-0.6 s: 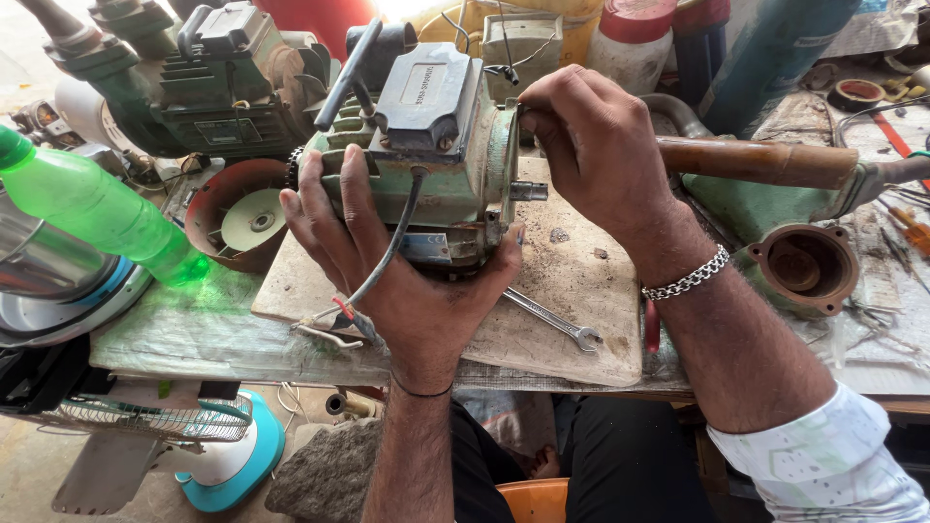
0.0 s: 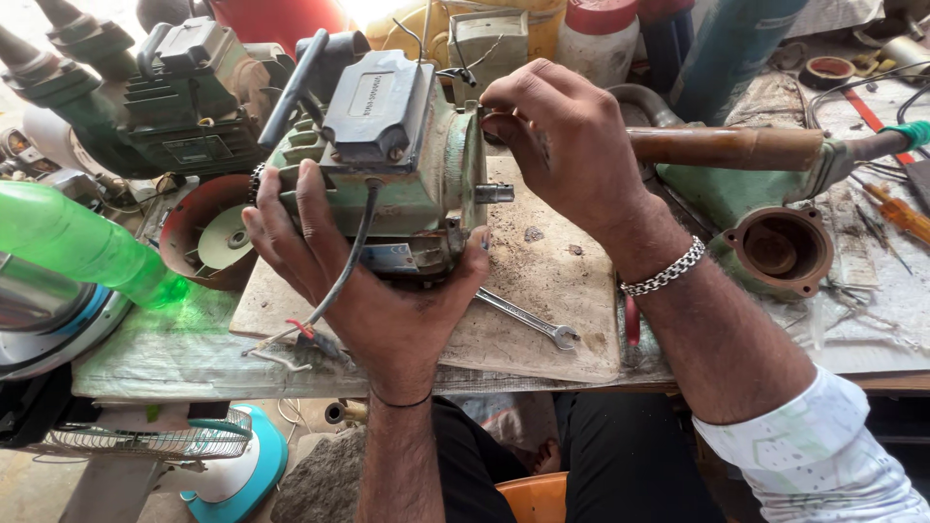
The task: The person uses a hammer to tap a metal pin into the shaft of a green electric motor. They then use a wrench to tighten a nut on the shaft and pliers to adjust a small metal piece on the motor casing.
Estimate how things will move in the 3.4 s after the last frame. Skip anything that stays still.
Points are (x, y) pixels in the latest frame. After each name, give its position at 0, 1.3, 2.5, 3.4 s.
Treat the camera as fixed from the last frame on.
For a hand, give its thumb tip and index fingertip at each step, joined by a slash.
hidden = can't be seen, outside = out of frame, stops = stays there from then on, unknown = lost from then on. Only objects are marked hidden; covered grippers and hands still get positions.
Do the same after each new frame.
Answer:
hammer with wooden handle: (680, 145) (627, 119) outside outside
left hand: (486, 238)/(315, 180) (484, 233)/(261, 198) (483, 242)/(289, 202) (493, 233)/(291, 181)
right hand: (490, 117)/(491, 98) (594, 146)/(626, 129) (365, 32)/(369, 17) outside

